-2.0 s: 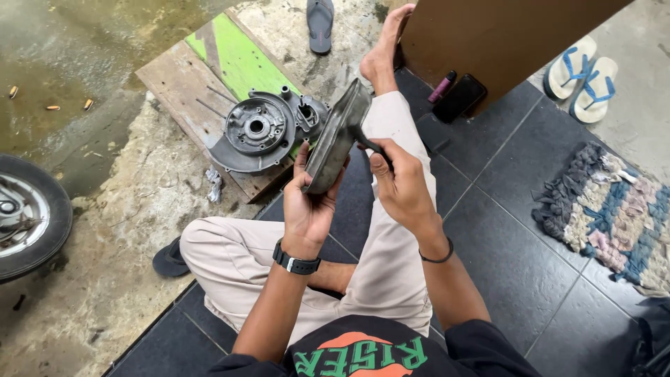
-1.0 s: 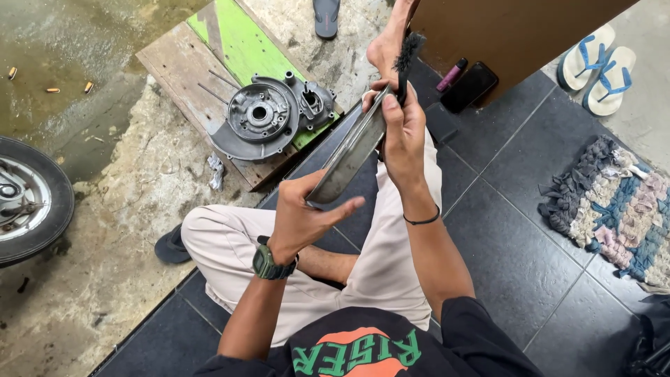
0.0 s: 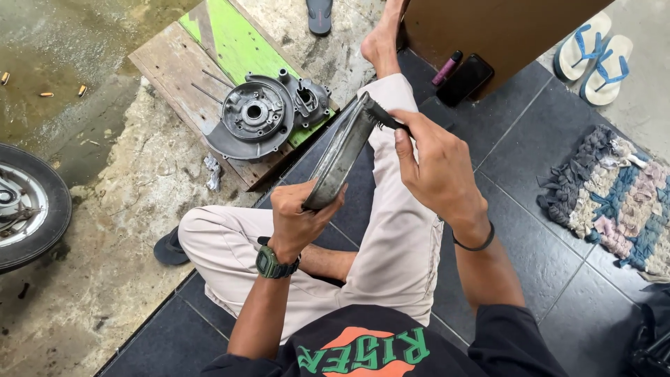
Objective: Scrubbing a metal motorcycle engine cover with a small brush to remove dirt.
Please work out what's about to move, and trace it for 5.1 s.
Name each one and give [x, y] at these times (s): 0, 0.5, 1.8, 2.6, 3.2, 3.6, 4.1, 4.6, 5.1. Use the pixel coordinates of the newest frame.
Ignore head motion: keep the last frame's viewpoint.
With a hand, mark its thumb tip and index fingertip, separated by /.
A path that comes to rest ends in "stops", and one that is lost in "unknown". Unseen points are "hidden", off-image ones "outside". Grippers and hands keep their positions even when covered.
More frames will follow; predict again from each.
gray metal engine cover: [340, 153] [335, 154] [326, 161] [321, 163] [320, 167] stops
small black brush: [400, 127] [349, 182] [334, 199] [346, 160] [334, 196] [338, 184] [355, 135] [331, 200] [360, 128]
left hand: [342, 190]/[335, 188] [335, 194]/[328, 194] [330, 203]/[322, 200] [323, 206]/[320, 203] [325, 208]/[317, 210] [325, 207]/[316, 211] [327, 208]/[314, 212] [326, 209]/[312, 218] [325, 212]/[313, 218]
right hand: [399, 128]/[390, 111] [362, 184]/[362, 183] [344, 206]/[338, 201] [356, 173]/[342, 158] [341, 202]/[332, 193] [345, 193]/[335, 184] [355, 149]/[356, 137] [338, 211]/[337, 203] [361, 137]/[359, 125]

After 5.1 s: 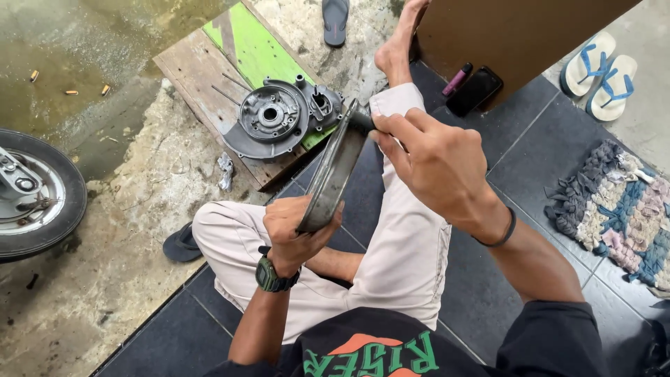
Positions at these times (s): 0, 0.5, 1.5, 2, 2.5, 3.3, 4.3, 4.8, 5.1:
gray metal engine cover: [334, 168] [337, 169] [343, 166] [346, 172] [345, 168] [343, 168] [345, 176] [345, 182] [345, 182]
small black brush: [375, 127] [348, 189] [350, 194] [385, 135] [351, 197] [362, 173] [404, 148] [417, 117] [420, 114]
left hand: [338, 207]/[327, 213] [343, 209]/[331, 215] [346, 206]/[338, 205] [351, 212]/[343, 211] [346, 209]/[338, 214] [346, 208]/[336, 213] [346, 214]/[339, 216] [349, 216]/[336, 226] [349, 219]/[335, 231]
right hand: [376, 135]/[374, 125] [356, 196]/[354, 190] [359, 197]/[350, 189] [387, 144]/[385, 133] [363, 200]/[349, 190] [369, 179]/[363, 173] [362, 167]/[373, 176] [401, 135]/[386, 141] [393, 135]/[387, 134]

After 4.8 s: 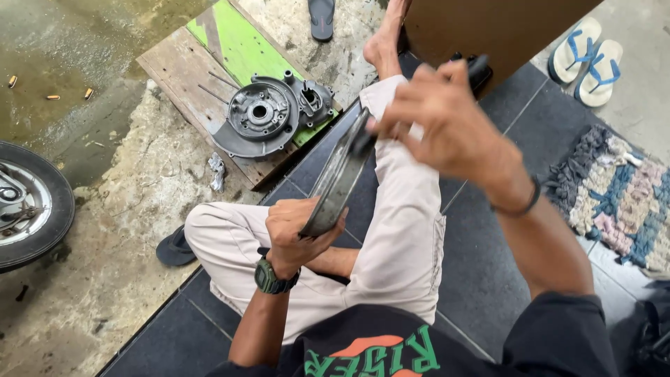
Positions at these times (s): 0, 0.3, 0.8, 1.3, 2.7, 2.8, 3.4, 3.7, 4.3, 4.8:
small black brush: [408, 108] [411, 104] [385, 156] [392, 133] [406, 100] [399, 119] [411, 95] [408, 101] [384, 128] [402, 112]
left hand: [343, 210]/[330, 221] [343, 213]/[329, 226] [340, 217]/[328, 229] [341, 214]/[325, 229] [340, 219]/[329, 226] [342, 221]/[332, 225] [342, 221]/[333, 226] [339, 221]/[330, 228] stops
right hand: [392, 126]/[377, 133] [385, 127]/[379, 126] [366, 183]/[355, 192] [346, 184]/[352, 164] [365, 145]/[377, 133] [357, 164]/[358, 166] [374, 134]/[387, 125] [363, 145]/[378, 135] [350, 177]/[359, 169] [358, 165]/[364, 158]

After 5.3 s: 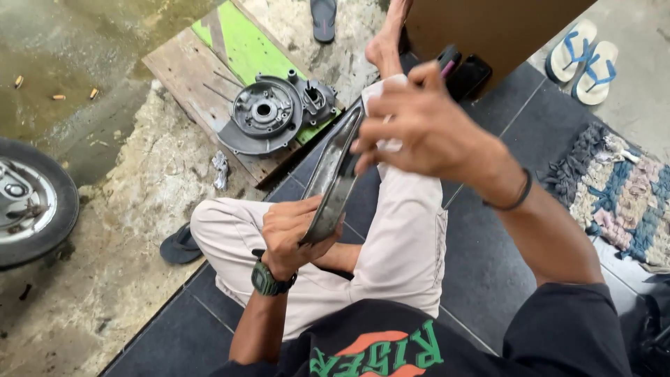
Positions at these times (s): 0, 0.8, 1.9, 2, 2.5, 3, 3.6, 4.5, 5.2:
small black brush: [394, 117] [404, 107] [374, 158] [405, 104] [383, 155] [406, 100] [398, 122] [385, 145] [391, 125]
left hand: [339, 218]/[333, 218] [341, 222]/[335, 222] [340, 224]/[332, 227] [339, 226]/[330, 231] [344, 230]/[333, 232] [340, 222]/[329, 229] [341, 220]/[325, 233] stops
right hand: [354, 166]/[367, 149] [373, 138]/[366, 139] [345, 187]/[356, 181] [363, 149]/[376, 138] [348, 196]/[363, 189] [366, 135]/[381, 130] [347, 171]/[360, 156] [339, 198]/[355, 183] [355, 161]/[367, 155]

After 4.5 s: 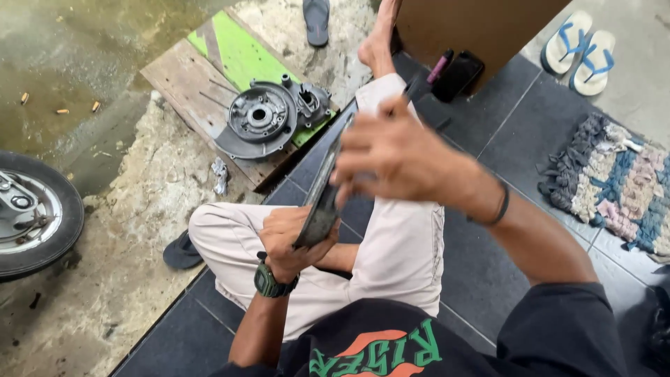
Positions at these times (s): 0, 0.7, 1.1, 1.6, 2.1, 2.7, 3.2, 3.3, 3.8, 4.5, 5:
gray metal engine cover: [323, 186] [324, 185] [328, 182] [321, 185] [320, 181] [321, 179] [311, 183] [317, 177] [316, 167] [314, 164] [304, 156]
small black brush: [375, 140] [380, 121] [397, 91] [369, 145] [388, 101] [388, 90] [359, 139] [386, 87] [368, 124] [358, 127] [347, 146]
left hand: [336, 218]/[321, 232] [334, 220]/[320, 233] [335, 220]/[326, 225] [333, 217]/[320, 233] [331, 217]/[321, 228] [329, 217]/[320, 226] [326, 215]/[312, 228] [327, 220]/[319, 222] [320, 202]/[300, 226] [321, 214]/[301, 219] [321, 191]/[316, 184]
right hand: [332, 196]/[346, 180] [346, 158]/[357, 152] [357, 129]/[374, 120] [333, 192]/[343, 179] [354, 126]/[355, 134] [348, 125]/[357, 119] [334, 166]/[329, 168] [348, 122]/[368, 112] [374, 135]/[353, 107] [350, 141]/[350, 111] [346, 153]/[334, 131]

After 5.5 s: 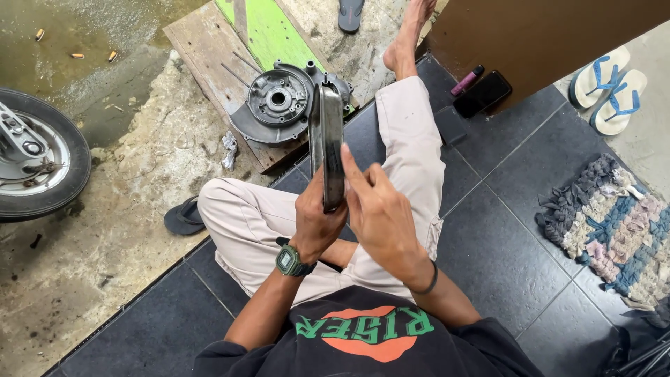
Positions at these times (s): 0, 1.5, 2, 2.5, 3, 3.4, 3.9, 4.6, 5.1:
gray metal engine cover: [327, 147] [331, 143] [329, 138] [332, 147] [336, 158] [338, 164] [342, 162] [347, 153] [344, 149]
small black brush: [340, 176] [344, 130] [342, 160] [387, 122] [385, 130] [386, 136] [404, 118] [380, 150] [408, 105]
left hand: [349, 188]/[334, 159] [354, 183]/[350, 162] [351, 180]/[346, 172] [341, 185]/[334, 198] [342, 206]/[334, 202] [342, 211]/[339, 200] [341, 212]/[338, 196] [345, 207]/[337, 198] [346, 196]/[335, 193]
right hand: [350, 182]/[339, 146] [363, 146]/[345, 98] [355, 170]/[339, 135] [362, 135]/[361, 112] [336, 167]/[354, 149] [342, 177]/[360, 160] [355, 162]/[373, 143] [343, 190]/[361, 175] [362, 143]/[383, 125]

